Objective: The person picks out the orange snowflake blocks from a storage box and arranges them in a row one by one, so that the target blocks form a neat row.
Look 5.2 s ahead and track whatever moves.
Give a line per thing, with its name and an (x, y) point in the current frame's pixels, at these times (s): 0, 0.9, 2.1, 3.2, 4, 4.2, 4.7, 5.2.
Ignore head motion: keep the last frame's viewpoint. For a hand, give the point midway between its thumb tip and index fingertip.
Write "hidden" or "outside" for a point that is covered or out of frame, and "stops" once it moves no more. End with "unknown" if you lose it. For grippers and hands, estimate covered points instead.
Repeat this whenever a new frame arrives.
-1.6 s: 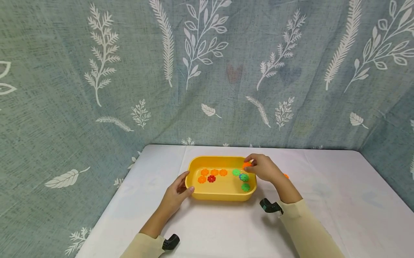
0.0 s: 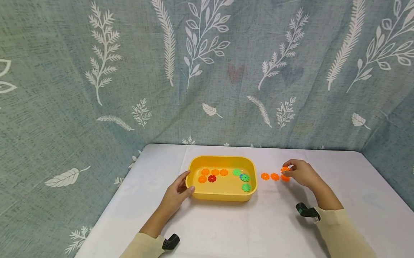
orange snowflake block: (285, 169) (296, 172) (294, 176) stops
right hand: (274, 170) (286, 174) (286, 176) (279, 168) (244, 160) (238, 159) (226, 160) (215, 166)

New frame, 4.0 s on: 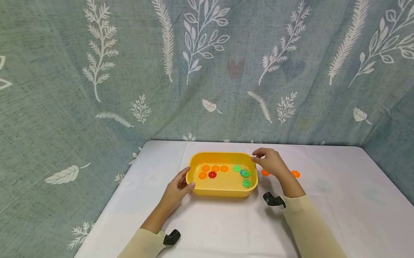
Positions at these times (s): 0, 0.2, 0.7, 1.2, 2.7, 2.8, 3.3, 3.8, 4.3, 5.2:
right hand: (244, 156) (238, 156) (226, 157) (215, 163) (215, 173) (216, 174) (216, 174) (217, 175) (216, 174) (218, 170)

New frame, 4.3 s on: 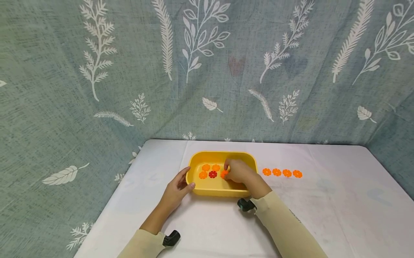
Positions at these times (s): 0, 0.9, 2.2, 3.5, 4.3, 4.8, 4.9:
orange snowflake block: (224, 173) (225, 171) (253, 164) (284, 168) (301, 170) (308, 171) (309, 172)
right hand: (217, 174) (218, 170) (244, 162) (275, 166) (293, 169) (300, 170) (301, 170)

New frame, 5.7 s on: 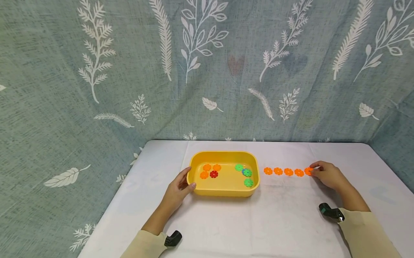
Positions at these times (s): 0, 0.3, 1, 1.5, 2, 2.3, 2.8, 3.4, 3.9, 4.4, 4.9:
right hand: (302, 170) (303, 170) (303, 172) (303, 172) (294, 166) (283, 160) (256, 153) (232, 156) (212, 161) (197, 167) (195, 173)

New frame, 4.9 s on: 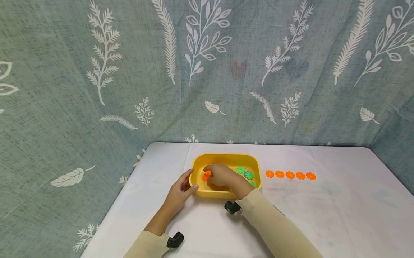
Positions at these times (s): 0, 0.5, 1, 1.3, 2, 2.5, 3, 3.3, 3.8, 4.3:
orange snowflake block: (206, 177) (208, 179) (208, 180) (209, 179) (209, 179) (215, 177) (221, 176) (225, 174) (232, 172) (242, 167)
right hand: (198, 175) (201, 179) (203, 178) (202, 179) (201, 178) (207, 177) (214, 176) (217, 174) (223, 172) (234, 167)

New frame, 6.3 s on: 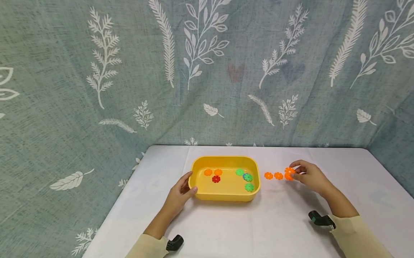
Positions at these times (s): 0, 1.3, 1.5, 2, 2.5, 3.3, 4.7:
orange snowflake block: (290, 171) (311, 173) (313, 173) (319, 174) (320, 176) stops
right hand: (281, 171) (303, 173) (306, 174) (311, 174) (314, 177) (305, 172) (224, 160)

